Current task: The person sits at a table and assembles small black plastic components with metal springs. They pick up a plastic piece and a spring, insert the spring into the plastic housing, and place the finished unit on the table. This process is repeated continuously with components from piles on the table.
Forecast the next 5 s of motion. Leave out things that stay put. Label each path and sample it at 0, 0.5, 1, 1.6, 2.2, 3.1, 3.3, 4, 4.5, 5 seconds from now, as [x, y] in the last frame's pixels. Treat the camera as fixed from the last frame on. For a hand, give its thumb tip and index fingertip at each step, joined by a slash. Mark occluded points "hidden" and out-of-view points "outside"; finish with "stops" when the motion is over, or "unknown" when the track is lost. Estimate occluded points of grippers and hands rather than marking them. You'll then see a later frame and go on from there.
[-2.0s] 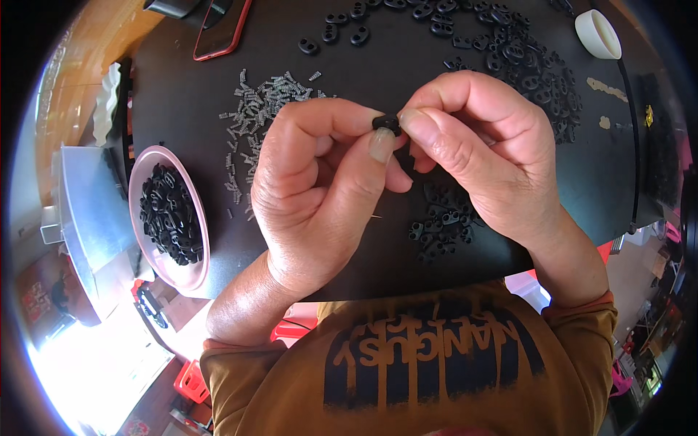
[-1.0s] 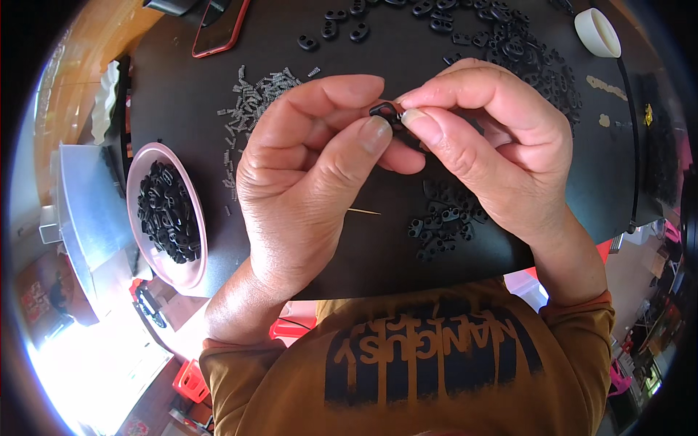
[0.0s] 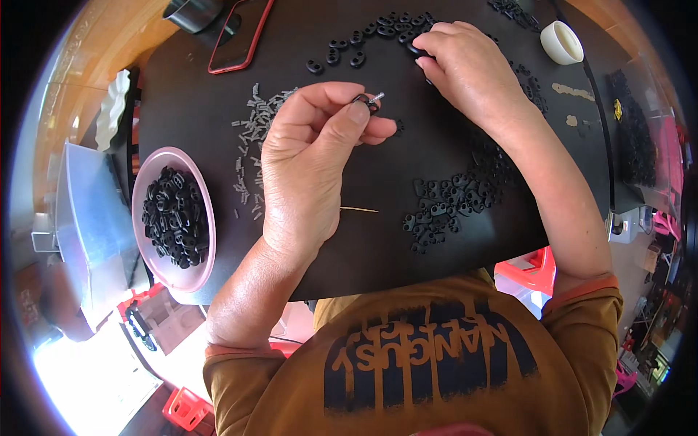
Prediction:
black plastic cord-lock plunger: [364, 104] [361, 102] [365, 128] [371, 128] [372, 128] [381, 127] [388, 127] [385, 123] [395, 124] hidden
small metal coil spring: [377, 97] [373, 93] [379, 122] [386, 123] [386, 124] hidden hidden [389, 105] [395, 104] [399, 118]
black oval cord-lock housing: [418, 49] [405, 47] [398, 101] [384, 113] [401, 111] [388, 120] [394, 120] [386, 104] [391, 103] [391, 119]
left hand: [356, 107]/[361, 90] [352, 103]/[352, 89] [343, 134]/[344, 101] [346, 132]/[353, 110] [350, 128]/[355, 106] [369, 136]/[362, 109] [378, 136]/[375, 108] [374, 139]/[365, 84] [388, 150]/[380, 84] [387, 161]/[382, 104]
right hand: [429, 58]/[431, 50] [415, 47]/[412, 49] [430, 87]/[399, 75] [423, 113]/[375, 100] [429, 97]/[394, 85] [417, 122]/[400, 100] [416, 113]/[400, 94] [404, 143]/[381, 86] [409, 148]/[386, 80] [416, 151]/[387, 102]

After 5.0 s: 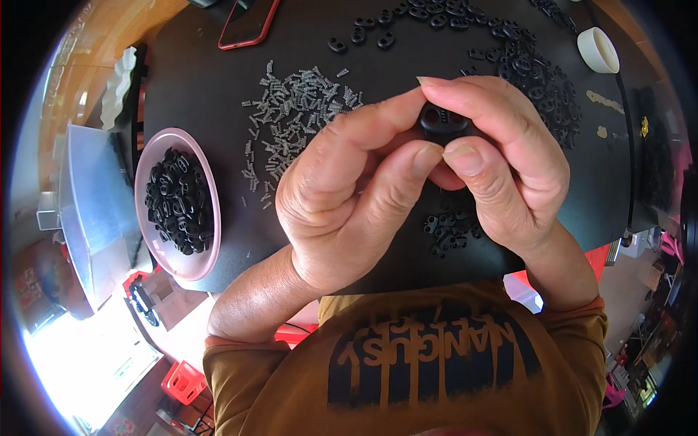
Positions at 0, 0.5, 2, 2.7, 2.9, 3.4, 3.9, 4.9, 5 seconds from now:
black oval cord-lock housing: [444, 122] [446, 132] [426, 103] [422, 108] [422, 107] [434, 141] [443, 131] [446, 97] [435, 101]
left hand: [426, 167]/[426, 97] [427, 188]/[430, 109] outside outside outside outside [372, 174]/[370, 151] [386, 83]/[416, 103] [391, 103]/[410, 112]
right hand: [461, 159]/[430, 95] [456, 171]/[433, 97] [442, 123]/[420, 77] [425, 126]/[419, 88] [427, 126]/[421, 87] [440, 171]/[427, 108] [450, 158]/[439, 101] [447, 125]/[453, 75] [438, 129]/[441, 78]

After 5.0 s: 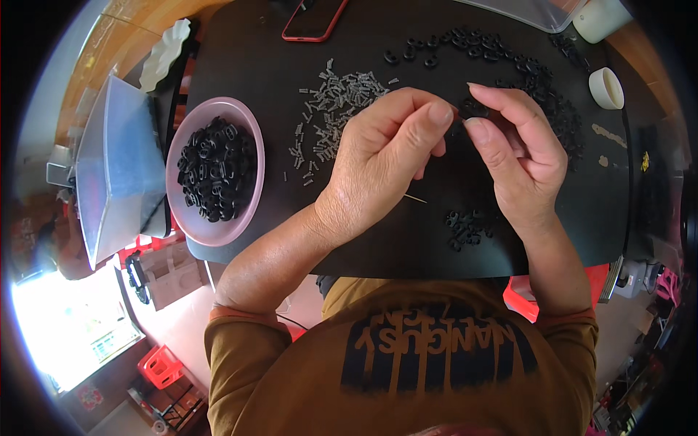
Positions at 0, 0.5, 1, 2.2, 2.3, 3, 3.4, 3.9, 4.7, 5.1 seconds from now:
black oval cord-lock housing: [472, 109] [409, 82] hidden hidden hidden hidden hidden hidden hidden hidden
black plastic cord-lock plunger: hidden hidden hidden hidden hidden hidden hidden [480, 144] [493, 138] [490, 127]
small metal coil spring: hidden hidden hidden [531, 138] [531, 138] hidden hidden [530, 136] [515, 135] [503, 134]
left hand: [442, 104]/[450, 117] [465, 174]/[460, 164] [458, 208]/[463, 192] [507, 151]/[515, 143] [507, 150]/[514, 141] [525, 165]/[532, 159] [517, 163]/[520, 155] [476, 148]/[477, 128] [483, 138]/[493, 121] [479, 130]/[487, 108]
right hand: [472, 130]/[478, 93] [421, 99]/[407, 65] [300, 184]/[279, 157] [626, 141]/[611, 120] [625, 142]/[612, 121] [612, 162]/[607, 150] [599, 151]/[601, 146] [543, 143]/[547, 140] [532, 143]/[539, 139] [519, 143]/[522, 120]

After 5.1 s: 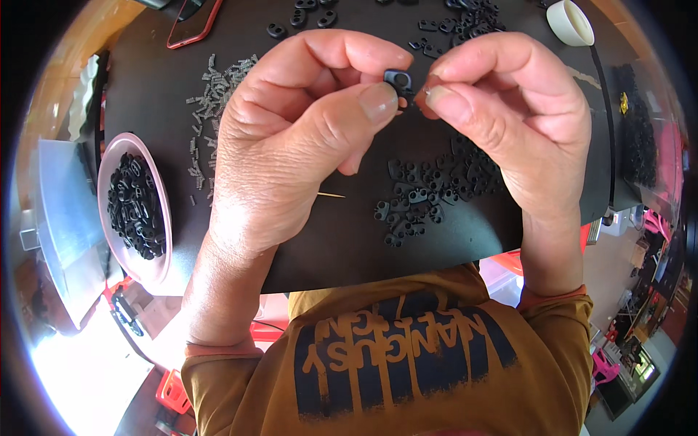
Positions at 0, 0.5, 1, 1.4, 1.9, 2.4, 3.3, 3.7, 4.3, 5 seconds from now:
black plastic cord-lock plunger: [398, 84] [413, 98] [417, 106] [415, 108] [419, 103] [407, 92] [406, 89] [408, 97] [463, 144] [429, 105]
small metal coil spring: [425, 90] [437, 109] [435, 114] [430, 120] [429, 109] [427, 99] [431, 94] [450, 113] [477, 146] [457, 109]
black oval cord-lock housing: [327, 19] [327, 19] [327, 19] [327, 19] [327, 19] [327, 19] [327, 19] [327, 19] [328, 18] [334, 5]
left hand: [377, 93]/[390, 58] [397, 107]/[410, 71] [410, 119]/[418, 80] [404, 120]/[412, 81] [402, 117]/[411, 90] [395, 100]/[393, 70] [396, 98]/[391, 70] [399, 111]/[398, 82] [433, 149]/[449, 136] [408, 133]/[407, 101]
right hand: [449, 100]/[449, 64] [452, 121]/[459, 78] [448, 126]/[452, 86] [444, 130]/[449, 95] [447, 113]/[451, 87] [449, 110]/[450, 74] [442, 115]/[438, 77] [431, 107]/[425, 99] [336, 11]/outside [341, 19]/[341, 10]

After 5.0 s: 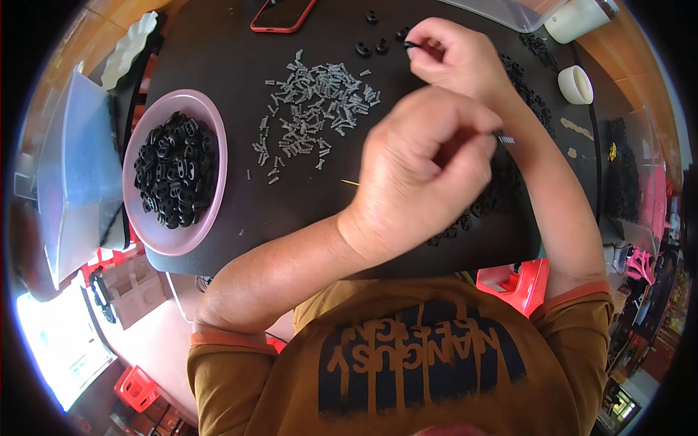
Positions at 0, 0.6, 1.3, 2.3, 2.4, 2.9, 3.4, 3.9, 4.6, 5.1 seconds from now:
black plastic cord-lock plunger: [493, 133] [430, 73] [454, 99] [456, 97] [449, 95] [457, 103] [463, 106] [470, 109] [481, 113] [486, 115]
small metal coil spring: [506, 140] [445, 75] [469, 106] [471, 102] [464, 98] [471, 108] [474, 111] [480, 107] [488, 101] [490, 99]
black oval cord-lock housing: [412, 45] [502, 99] [485, 101] [489, 98] [492, 97] [499, 96] [505, 97] [507, 97] [505, 89] [506, 89]
left hand: [476, 149]/[482, 128] [415, 70]/[429, 62] [435, 98]/[447, 83] [436, 97]/[450, 81] [430, 91]/[442, 78] [447, 101]/[447, 88] [459, 116]/[455, 96] [462, 113]/[462, 93] [470, 125]/[465, 77] [475, 132]/[473, 84]
right hand: [418, 58]/[417, 50] [493, 123]/[478, 87] [480, 129]/[463, 101] [487, 128]/[474, 94] [492, 122]/[472, 90] [500, 118]/[477, 86] [496, 124]/[499, 99] [504, 117]/[490, 95] [493, 132]/[481, 80] [496, 130]/[479, 77]

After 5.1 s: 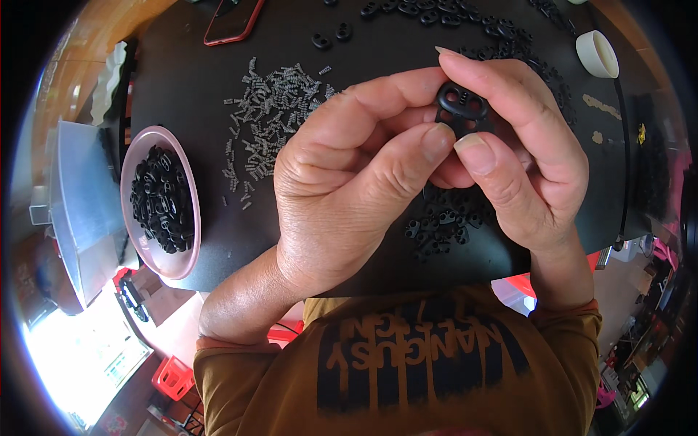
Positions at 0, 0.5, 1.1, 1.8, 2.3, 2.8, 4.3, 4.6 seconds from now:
black oval cord-lock housing: [462, 102] [463, 116] [454, 112] [455, 107] [460, 151] [466, 150] [372, 319] hidden
left hand: [437, 158]/[438, 77] [443, 165]/[442, 100] [433, 142]/[431, 89] [437, 146]/[428, 89] [448, 194]/[440, 125] [439, 182]/[437, 103] [343, 328]/[322, 279] [155, 264]/[145, 243]
right hand: [474, 146]/[448, 63] [481, 153]/[447, 84] [482, 144]/[437, 77] [486, 137]/[439, 81] [494, 180]/[455, 116] [480, 188]/[466, 108] [384, 323]/[353, 310] [363, 388]/[333, 379]

